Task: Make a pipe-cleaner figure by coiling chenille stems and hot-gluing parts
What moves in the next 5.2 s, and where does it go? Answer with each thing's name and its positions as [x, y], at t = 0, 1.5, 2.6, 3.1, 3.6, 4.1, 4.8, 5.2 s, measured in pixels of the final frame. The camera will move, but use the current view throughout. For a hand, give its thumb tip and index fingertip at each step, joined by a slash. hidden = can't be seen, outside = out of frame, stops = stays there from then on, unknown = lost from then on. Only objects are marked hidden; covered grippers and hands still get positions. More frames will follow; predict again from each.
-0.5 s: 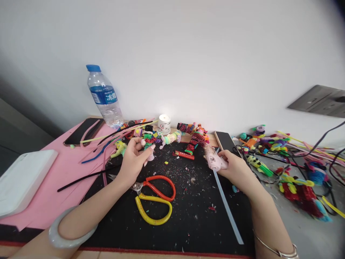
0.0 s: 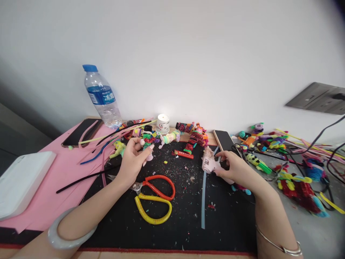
pink hot glue gun with glue stick: [210, 163] [218, 164] stops
green, black and pink pipe-cleaner figure: [149, 142] [153, 144] [158, 145] [159, 145] [158, 146] [160, 150] [167, 162] [167, 162]
left hand: [154, 145]/[143, 145] [157, 149]/[148, 147] [161, 153]/[152, 149] [162, 154]/[152, 150] [162, 154]/[153, 150] [165, 158]/[155, 153] [175, 176]/[165, 166] [175, 176]/[164, 166]
right hand: [216, 169]/[216, 158] [182, 158]/[179, 160] [183, 155]/[180, 158] [182, 160]/[179, 163] [183, 159]/[180, 164] [185, 153]/[181, 155] [177, 158]/[173, 159] [177, 159]/[173, 161]

